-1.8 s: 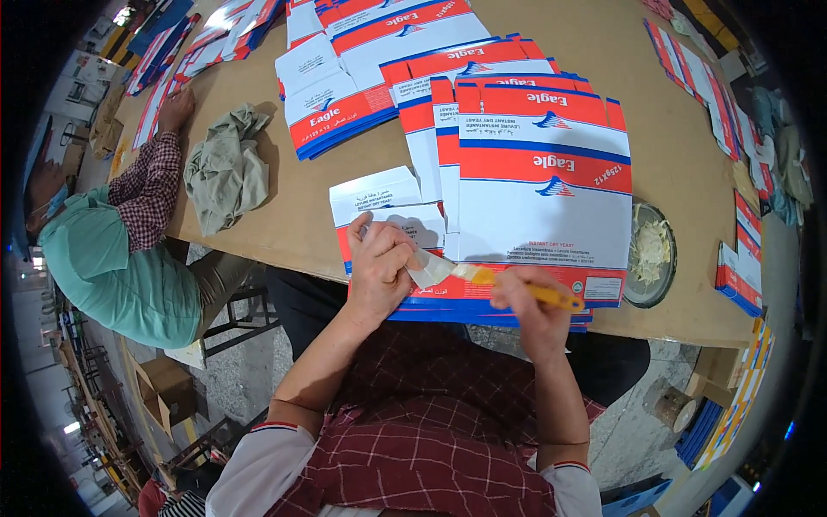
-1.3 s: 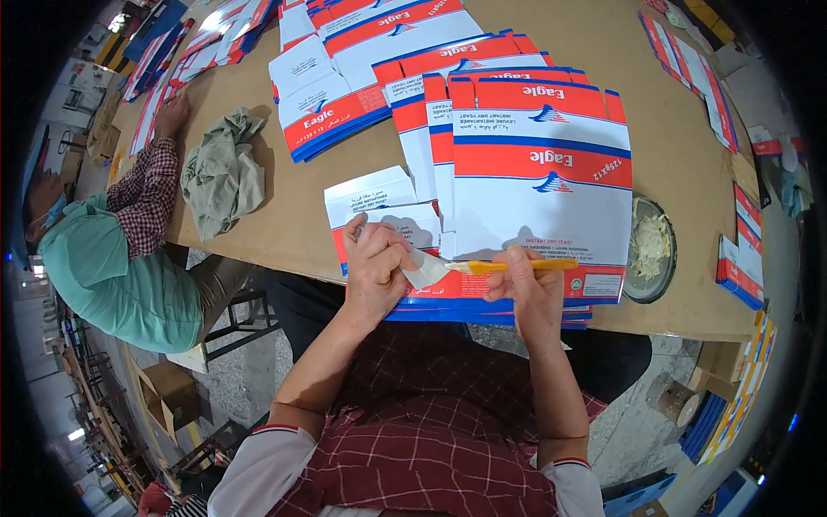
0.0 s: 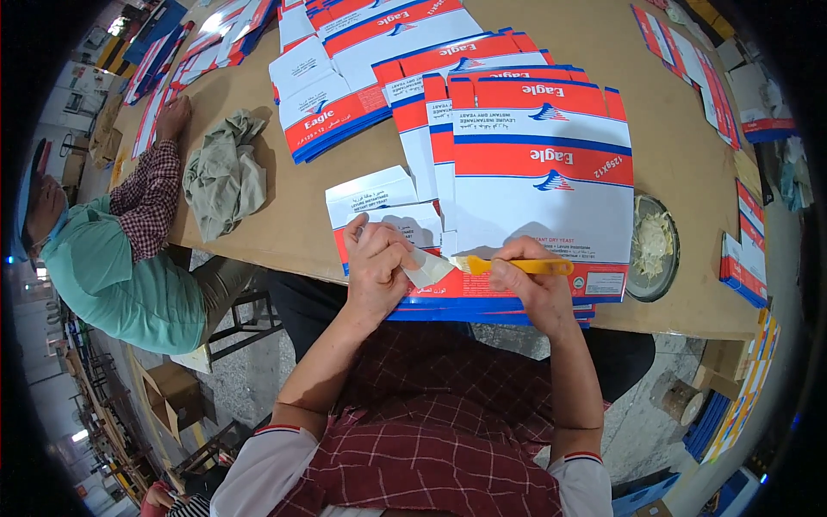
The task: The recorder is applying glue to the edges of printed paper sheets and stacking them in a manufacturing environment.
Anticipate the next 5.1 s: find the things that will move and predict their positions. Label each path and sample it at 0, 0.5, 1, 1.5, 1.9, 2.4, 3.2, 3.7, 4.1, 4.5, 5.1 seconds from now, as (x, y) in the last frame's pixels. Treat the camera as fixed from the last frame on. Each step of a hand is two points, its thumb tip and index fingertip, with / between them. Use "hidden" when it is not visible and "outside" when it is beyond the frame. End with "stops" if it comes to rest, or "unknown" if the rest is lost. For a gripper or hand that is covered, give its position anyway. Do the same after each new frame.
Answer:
yellow-handled glue brush: (512, 266) (553, 255) (541, 239) (614, 303) (617, 297) (642, 285) (630, 283) (628, 297) stops
stack of printed Eagle carton sheets: (504, 208) (504, 208) (504, 208) (504, 208) (504, 208) (504, 208) (504, 208) (503, 206) (507, 208) (510, 203) (490, 182)
round metal glue dish: (651, 247) (651, 247) (651, 247) (651, 247) (657, 257) (675, 264) (675, 272) stops
left hand: (400, 259)/(407, 265) (412, 264)/(425, 264) (454, 304)/(433, 244) (455, 306)/(451, 241) (450, 306)/(454, 241) (447, 304)/(451, 243) (459, 308)/(461, 247) (389, 278)/(339, 234) (397, 274)/(360, 230) (400, 275)/(364, 230) (375, 229)/(351, 201)
right hand: (497, 265)/(496, 266) (545, 253)/(547, 256) (531, 238)/(532, 231) (612, 298)/(623, 276) (611, 292)/(625, 275) (634, 283)/(646, 270) (631, 291)/(643, 265) (612, 218)/(629, 204) (608, 212)/(606, 212) (616, 219)/(609, 212) (587, 155)/(583, 146)

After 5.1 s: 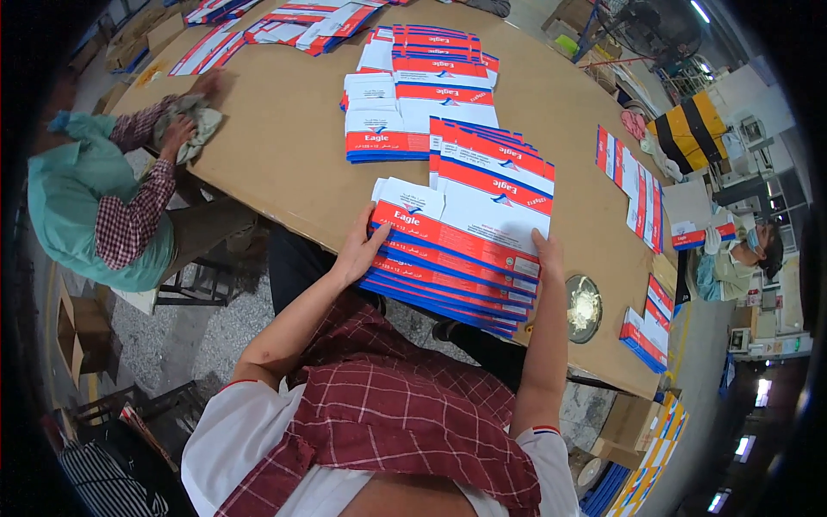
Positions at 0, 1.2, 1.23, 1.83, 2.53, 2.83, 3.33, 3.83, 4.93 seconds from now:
stack of printed Eagle carton sheets: (468, 226) (458, 239) (461, 239) (518, 172) (480, 234) (480, 241) (476, 242) (470, 232) (448, 240)
left hand: (387, 228)/(371, 204) (370, 243)/(362, 224) (372, 243)/(365, 222) (388, 185)/(376, 141) (344, 154)/(367, 143) (360, 159)/(390, 153) (371, 174)/(387, 158) (349, 161)/(375, 155) (369, 242)/(374, 220)
right hand: (534, 230)/(533, 224) (519, 257)/(516, 245) (518, 262)/(515, 250) (565, 240)/(579, 219) (536, 282)/(559, 259) (517, 289)/(539, 268) (505, 293)/(527, 268) (495, 287)/(509, 268) (483, 289)/(488, 279)

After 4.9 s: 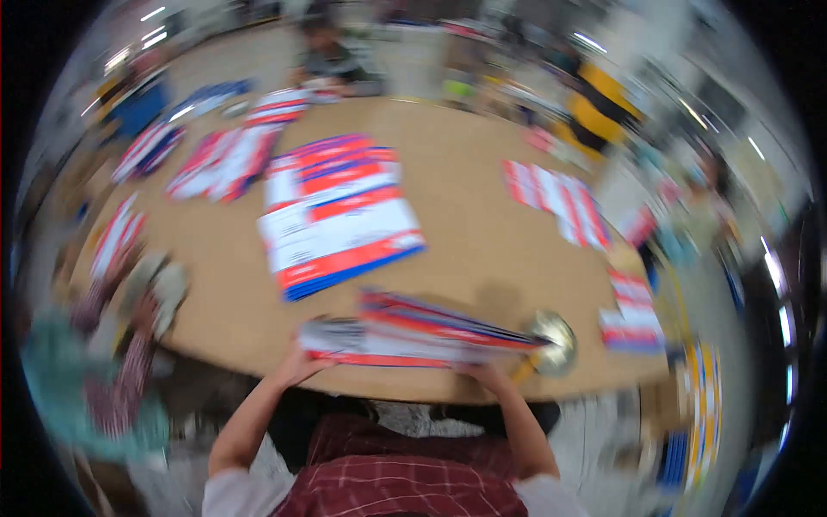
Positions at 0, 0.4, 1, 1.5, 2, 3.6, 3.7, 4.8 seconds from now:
stack of printed Eagle carton sheets: (407, 339) (430, 305) (400, 337) (403, 344) (381, 330) (344, 333) (342, 332) (347, 339)
left hand: (337, 365)/(335, 344) (338, 357)/(323, 320) (277, 341)/(293, 333) (357, 370)/(341, 351) (326, 361)/(325, 346) (290, 362)/(290, 347) (287, 363)/(287, 348) (283, 363)/(287, 349)
right hand: (456, 368)/(459, 357) (471, 366)/(482, 332) (460, 387)/(450, 372) (442, 406)/(436, 393) (422, 406)/(418, 384) (386, 406)/(382, 389) (383, 406)/(379, 389) (372, 417)/(368, 397)

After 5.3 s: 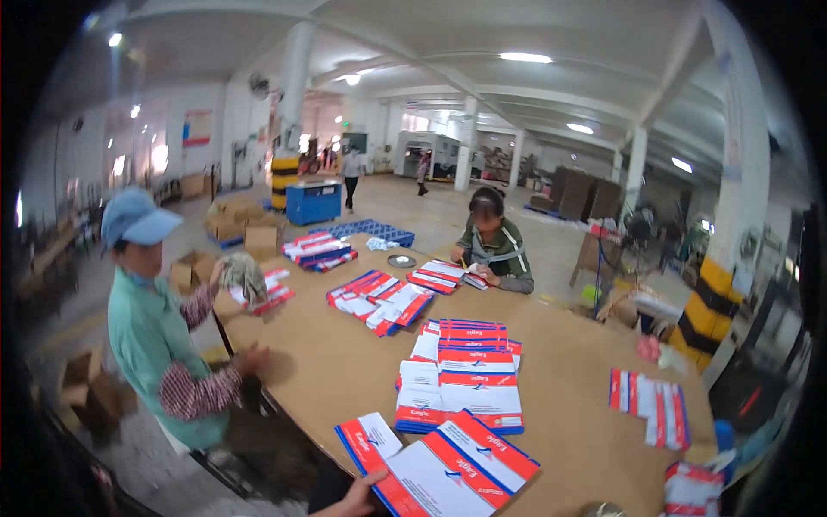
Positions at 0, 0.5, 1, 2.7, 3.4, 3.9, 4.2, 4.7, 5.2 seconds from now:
stack of printed Eagle carton sheets: (439, 472) (426, 467) (352, 410) (223, 338) (236, 340) (269, 357) stops
grey-green cloth rag: (243, 278) (243, 278) (243, 278) (243, 278) (243, 278) (243, 278) (243, 278) (243, 278) (392, 422)
left hand: (375, 473)/(376, 465) (364, 469)/(369, 463) (298, 420)/(304, 418) (235, 314)/(225, 301) (226, 304)/(224, 281) (314, 335)/(312, 323) (365, 418)/(361, 408) (336, 408)/(330, 398) (358, 470)/(358, 448)
right hand: (374, 474)/(381, 456) (411, 514)/(420, 491) (364, 470)/(362, 465) outside/(390, 496) (384, 512)/(384, 487) (393, 514)/(393, 488) outside/(393, 496) (593, 401)/(608, 395) (604, 400)/(617, 387)

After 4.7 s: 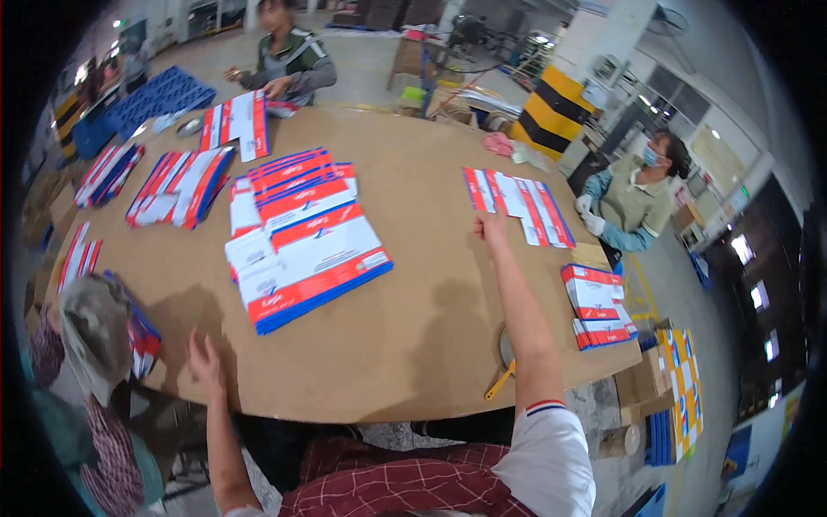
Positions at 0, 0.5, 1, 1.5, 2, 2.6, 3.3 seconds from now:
grey-green cloth rag: (96, 333) (236, 357) (237, 365) (233, 358) (232, 361) (231, 374) (236, 360)
left hand: (206, 338)/(195, 329) (265, 401)/(247, 381) (250, 362)/(221, 336) (243, 352)/(226, 329) (258, 350)/(240, 329) (260, 352)/(240, 335) (250, 355)/(231, 333)
right hand: (478, 214)/(493, 204) (488, 208)/(500, 192) (375, 341)/(370, 336) outside outside outside/(417, 509) (454, 253)/(457, 231)

